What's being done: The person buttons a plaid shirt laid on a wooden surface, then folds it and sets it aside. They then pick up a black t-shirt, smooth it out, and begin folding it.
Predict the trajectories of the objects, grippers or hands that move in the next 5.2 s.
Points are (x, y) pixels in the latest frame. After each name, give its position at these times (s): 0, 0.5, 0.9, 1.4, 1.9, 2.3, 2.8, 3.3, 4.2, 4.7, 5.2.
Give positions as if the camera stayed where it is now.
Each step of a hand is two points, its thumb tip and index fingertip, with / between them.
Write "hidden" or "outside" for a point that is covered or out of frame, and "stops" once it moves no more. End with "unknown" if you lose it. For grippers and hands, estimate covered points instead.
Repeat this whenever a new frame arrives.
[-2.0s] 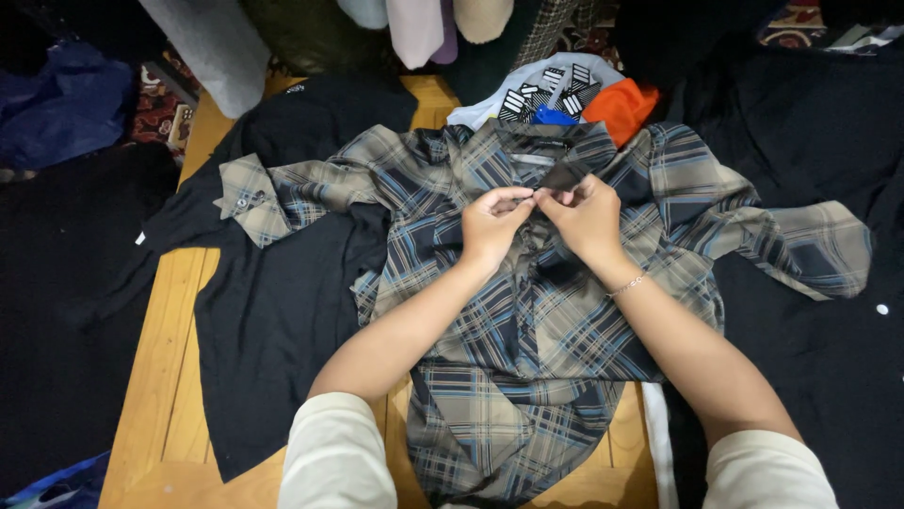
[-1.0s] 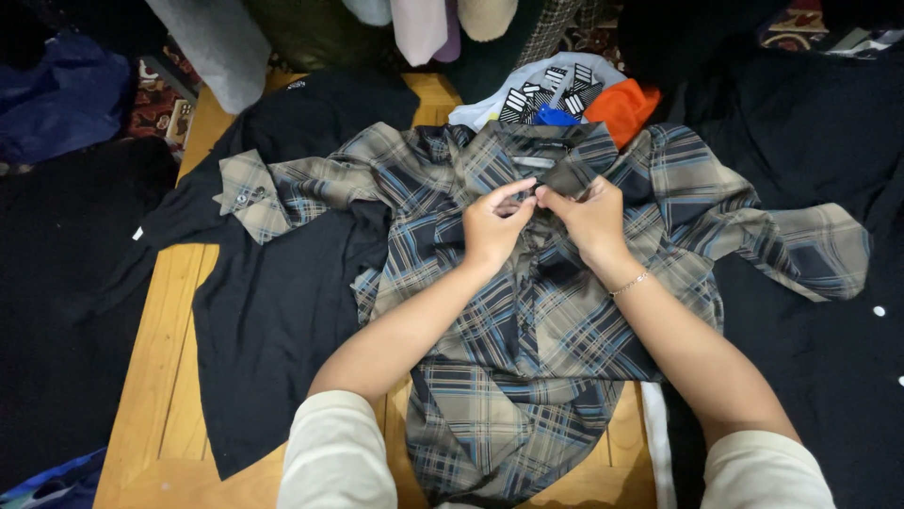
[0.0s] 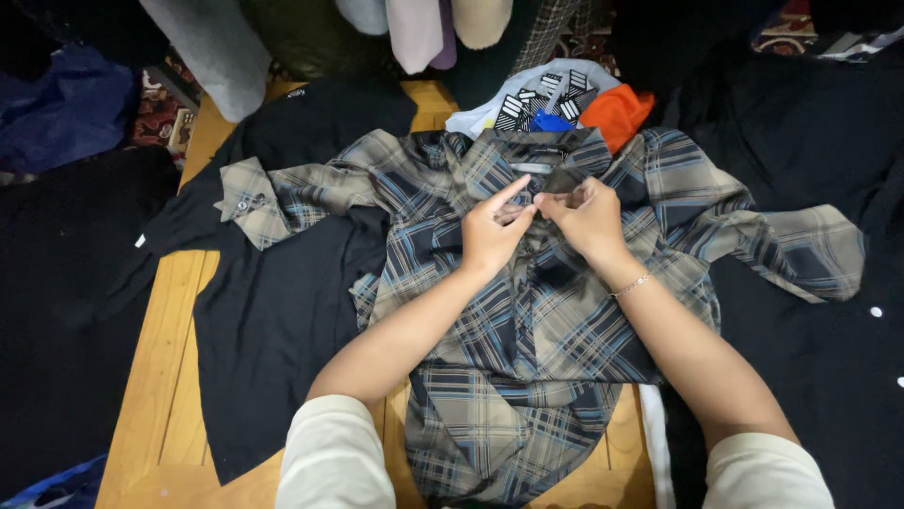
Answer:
left hand: (533, 208)/(520, 175) (532, 208)/(524, 174) (528, 205)/(523, 174) (518, 211)/(526, 179) (527, 200)/(513, 156) (530, 197)/(514, 163) (515, 206)/(517, 162) (508, 190)/(512, 155) (456, 171)/(451, 154) (455, 160)/(466, 138) (521, 189)/(521, 185)
right hand: (541, 200)/(559, 204) (538, 199)/(544, 190) (536, 201)/(538, 196) (533, 206)/(546, 202) (546, 201)/(551, 189) (541, 199)/(553, 203) (559, 189)/(554, 184) (576, 185)/(568, 172) (627, 194)/(641, 171) (604, 180)/(614, 145) (560, 186)/(556, 165)

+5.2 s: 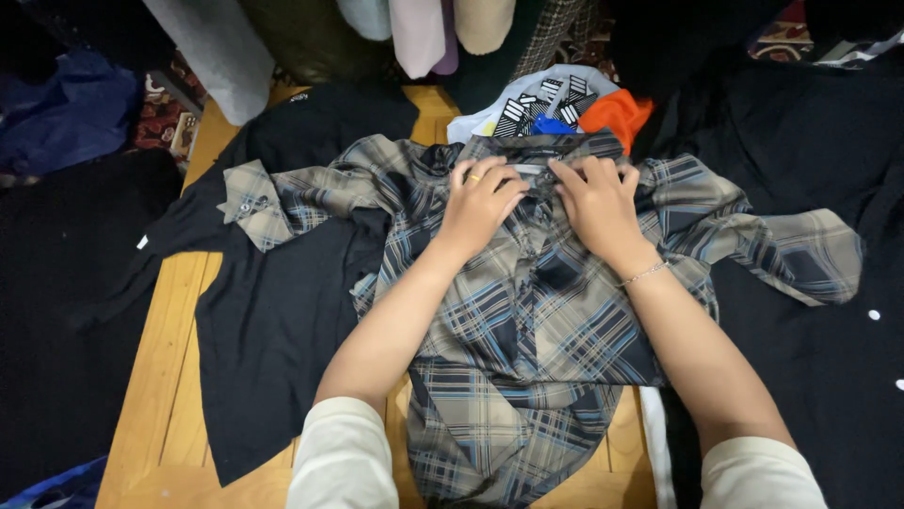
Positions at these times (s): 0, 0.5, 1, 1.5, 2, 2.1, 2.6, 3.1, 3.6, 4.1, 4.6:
left hand: (522, 192)/(522, 188) (518, 193)/(518, 182) (532, 209)/(530, 188) (530, 214)/(524, 179) (531, 221)/(529, 175) (522, 218)/(530, 173) (527, 211)/(527, 174) (531, 202)/(528, 172) (525, 203)/(517, 166) (468, 170)/(467, 132) (450, 182)/(453, 154)
right hand: (561, 190)/(557, 169) (561, 190)/(565, 189) (545, 205)/(550, 194) (539, 206)/(546, 201) (541, 205)/(545, 202) (544, 206)/(545, 203) (541, 218)/(542, 208) (549, 205)/(550, 200) (546, 211)/(539, 200) (595, 200)/(640, 150) (603, 217)/(600, 213)

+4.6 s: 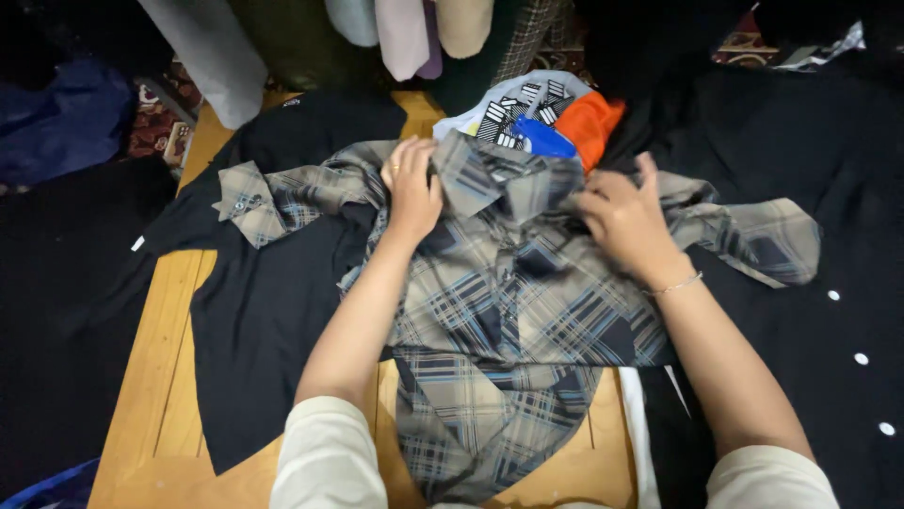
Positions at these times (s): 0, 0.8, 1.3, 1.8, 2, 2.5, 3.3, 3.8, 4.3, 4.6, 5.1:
grey plaid shirt: (511, 297) (493, 341) (603, 335) (860, 370) (847, 372) (840, 346) (756, 281) (763, 272) (743, 253) (744, 242) (772, 265)
left hand: (437, 178)/(439, 151) (421, 284)/(426, 250) (548, 297)/(562, 241) (844, 321)/(836, 286) (814, 306)/(805, 294) (764, 224)/(764, 229) (710, 116)/(686, 134) (707, 116)/(701, 114) (691, 104)/(700, 86) (713, 80)/(719, 60) (785, 147)/(810, 133)
right hand: (581, 207)/(577, 204) (556, 340)/(562, 309) (746, 306)/(737, 279) outside outside outside (896, 131)/(885, 151) (892, 125)/outside (838, 95)/(844, 82) (851, 79)/outside outside

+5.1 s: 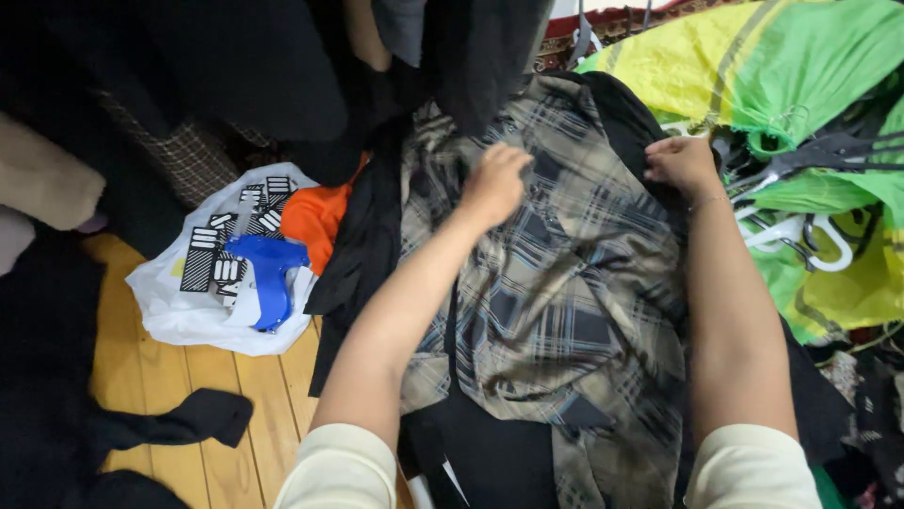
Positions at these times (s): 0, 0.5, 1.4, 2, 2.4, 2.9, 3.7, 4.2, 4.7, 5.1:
grey plaid shirt: (558, 276) (556, 281) (558, 277) (558, 275) (561, 273) (563, 259) (581, 277) (582, 284) (596, 308) (585, 328)
left hand: (519, 174)/(532, 157) (564, 221)/(570, 197) (563, 219)/(565, 207) (568, 203)/(562, 181) (566, 211)/(563, 192) (441, 178)/(411, 147) (500, 325)/(447, 332) (510, 367)/(524, 367) (508, 368)/(534, 384) (503, 430)/(510, 441)
right hand: (647, 159)/(647, 150) (617, 180)/(612, 187) (697, 152)/(702, 160) (750, 130)/(737, 132) (686, 175)/(696, 165) (682, 204)/(686, 209) (741, 234)/(749, 241) (760, 281)/(774, 289) (857, 320)/(849, 314) (819, 383)/(848, 409)

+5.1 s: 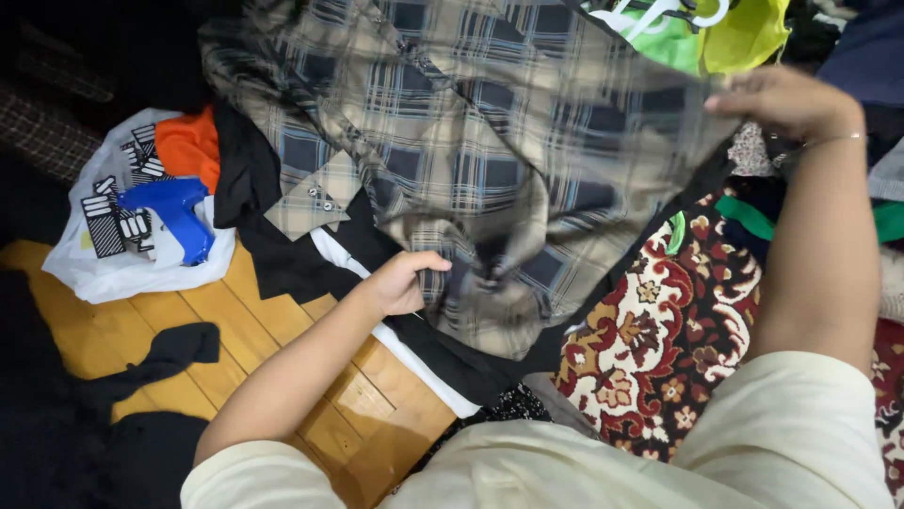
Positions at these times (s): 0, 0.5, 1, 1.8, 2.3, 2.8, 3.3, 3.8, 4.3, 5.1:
grey plaid shirt: (487, 148) (500, 192) (537, 221) (501, 184) (417, 212) (349, 199) (378, 161) outside stops
black long-sleeve t-shirt with white print: (42, 424) (42, 424) (42, 424) (42, 424) (42, 424) (42, 424) (42, 424) (42, 424) (42, 424) (123, 411)
left hand: (446, 267)/(455, 273) (464, 309)/(478, 282) (469, 316)/(476, 299) (391, 234)/(378, 270) (284, 157)/(274, 129) (207, 145)/(211, 149) (294, 122)/(297, 124) (179, 152)/(195, 144) outside outside
right hand: (704, 107)/(734, 120) (725, 167)/(731, 169) (792, 109)/(800, 102) (670, 91)/(665, 79) (359, 190)/(385, 198) (348, 227)/(369, 225) (355, 231)/(373, 228) (262, 190)/(278, 192) (37, 338)/(38, 334) outside

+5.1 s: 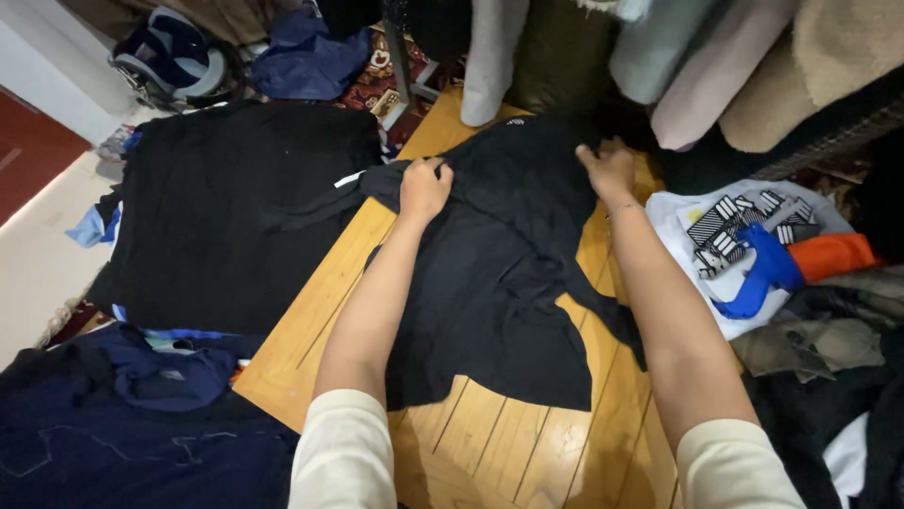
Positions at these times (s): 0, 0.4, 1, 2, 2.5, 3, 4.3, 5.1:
black long-sleeve t-shirt with white print: (494, 254) (473, 262) (583, 354) (632, 384) (621, 397) (622, 394) (623, 388) (638, 396)
left hand: (449, 164)/(444, 160) (402, 142)/(403, 138) (562, 247)/(569, 257) (643, 267)/(627, 277) (615, 309)/(603, 312) (652, 282)/(631, 292) (635, 305)/(642, 295) (766, 322)/(746, 252)
right hand: (576, 144)/(602, 144) (606, 181)/(609, 160) (846, 374)/(819, 339) outside outside/(887, 457) outside (879, 428)/(881, 428) (784, 281)/(796, 272)

